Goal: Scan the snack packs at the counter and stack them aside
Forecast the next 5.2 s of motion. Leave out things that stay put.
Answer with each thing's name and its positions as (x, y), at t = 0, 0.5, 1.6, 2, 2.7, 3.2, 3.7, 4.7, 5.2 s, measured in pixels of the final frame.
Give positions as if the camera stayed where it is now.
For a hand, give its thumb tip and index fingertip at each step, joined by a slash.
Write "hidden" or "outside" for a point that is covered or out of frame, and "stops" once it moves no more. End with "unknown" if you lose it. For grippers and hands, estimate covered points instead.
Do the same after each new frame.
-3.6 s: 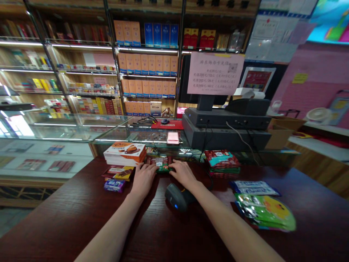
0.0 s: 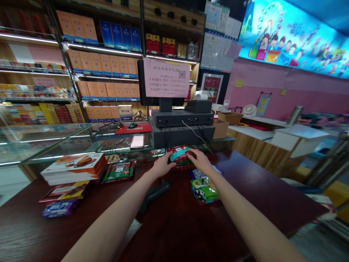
red and teal snack pack: (179, 154) (179, 154) (154, 161) (142, 164) (136, 166) (136, 166) (135, 169) stops
left hand: (175, 164)/(172, 152) (178, 166)/(174, 155) (150, 171)/(152, 166) (133, 175)/(136, 165) (126, 180)/(129, 166) (127, 182)/(129, 169) (122, 180)/(129, 172) (122, 174)/(122, 171) (121, 174)/(126, 161)
right hand: (189, 156)/(188, 149) (187, 158)/(187, 151) (164, 169)/(164, 159) (153, 174)/(151, 160) (151, 180)/(146, 163) (155, 175)/(147, 163) (154, 173)/(147, 165) (147, 171)/(147, 169) (145, 170)/(147, 171)

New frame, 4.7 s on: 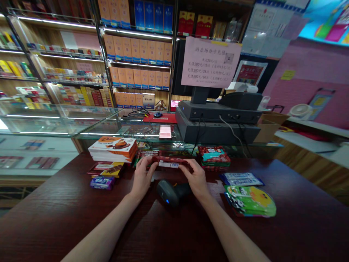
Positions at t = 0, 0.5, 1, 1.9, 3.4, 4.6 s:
red and teal snack pack: (168, 162) (170, 163) (171, 163) (162, 163) (153, 158) (152, 158)
black handheld barcode scanner: (172, 193) (172, 193) (172, 193) (172, 193) (172, 191) (174, 179)
left hand: (155, 163)/(154, 160) (155, 163)/(161, 152) (159, 170)/(163, 151) (155, 169)/(157, 151) (147, 166)/(147, 149) (146, 166)/(145, 148)
right hand: (181, 165)/(180, 163) (180, 164)/(180, 165) (181, 161)/(182, 162) (174, 159)/(175, 162) (181, 199)/(172, 182) (181, 190)/(177, 175)

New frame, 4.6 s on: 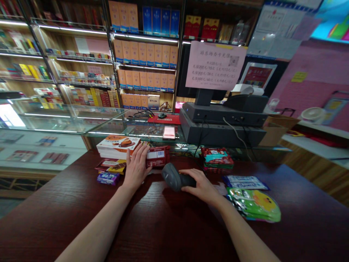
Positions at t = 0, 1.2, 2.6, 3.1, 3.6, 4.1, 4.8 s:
red and teal snack pack: (155, 156) (167, 164) (174, 162) (174, 164) (170, 163) (165, 160) (157, 157)
black handheld barcode scanner: (176, 178) (172, 192) stops
left hand: (149, 164)/(149, 147) (160, 169)/(162, 152) (156, 163)/(159, 151) (157, 164)/(160, 167) (153, 162)/(156, 162) (150, 161)/(153, 161) (147, 159)/(150, 155)
right hand: (182, 189)/(179, 174) (180, 169)/(180, 161) (184, 165)/(185, 166) (186, 167)/(184, 163) (180, 173)/(180, 159) (175, 170)/(176, 158) (163, 164)/(166, 154)

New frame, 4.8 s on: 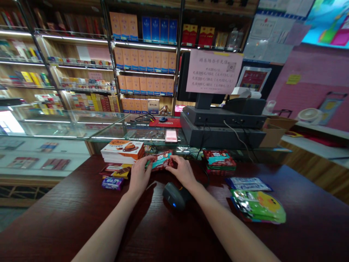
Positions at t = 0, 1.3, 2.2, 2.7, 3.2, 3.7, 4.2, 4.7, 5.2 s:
left hand: (152, 163)/(154, 159) (151, 174)/(155, 164) (149, 173)/(154, 163) (150, 173)/(153, 162) (155, 169)/(160, 161) (169, 165)/(174, 162) (194, 163)/(199, 156) (205, 165)/(211, 155) (206, 166)/(210, 160)
right hand: (167, 167)/(169, 158) (161, 167)/(163, 160) (162, 166)/(163, 159) (166, 167)/(166, 159) (181, 167)/(179, 159) (201, 163)/(198, 156) (223, 161)/(219, 155) (231, 162)/(229, 155) (227, 167)/(227, 158)

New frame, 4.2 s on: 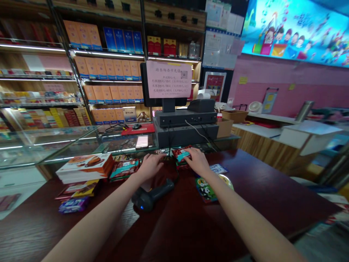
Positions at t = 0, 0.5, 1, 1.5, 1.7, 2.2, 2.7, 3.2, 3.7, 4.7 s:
red and teal snack pack: (184, 155) (184, 155) (183, 155) (179, 157) (175, 158) (162, 161) (149, 163) (145, 163) (146, 166) (142, 169)
left hand: (162, 163)/(166, 156) (173, 163)/(178, 153) (174, 164)/(179, 157) (168, 166)/(173, 160) (165, 167)/(170, 162) (153, 170)/(158, 166) (138, 173)/(142, 164) (134, 174)/(135, 164) (134, 179)/(136, 167) (131, 172)/(128, 172)
right hand: (186, 157)/(184, 151) (194, 156)/(193, 150) (191, 161)/(191, 152) (185, 164)/(185, 155) (181, 166)/(181, 157) (169, 170)/(168, 161) (162, 173)/(157, 161) (163, 173)/(154, 162) (162, 169)/(155, 166) (154, 168)/(154, 169)

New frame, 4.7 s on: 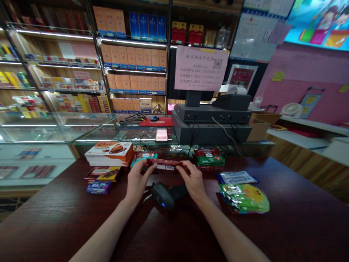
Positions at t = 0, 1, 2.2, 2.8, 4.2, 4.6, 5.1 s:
red and teal snack pack: (165, 164) (167, 167) (159, 166) (150, 162) (147, 161) stops
black handheld barcode scanner: (167, 196) (167, 196) (167, 196) (167, 196) (172, 176) (171, 178) (169, 197)
left hand: (154, 165)/(150, 165) (157, 175)/(159, 153) (150, 173)/(153, 155) (142, 170)/(143, 152) (140, 169)/(141, 151) stops
right hand: (179, 166)/(178, 167) (180, 162)/(181, 165) (176, 166)/(174, 157) (178, 194)/(174, 169) (177, 188)/(174, 171) (178, 190)/(174, 174) (180, 206)/(171, 190)

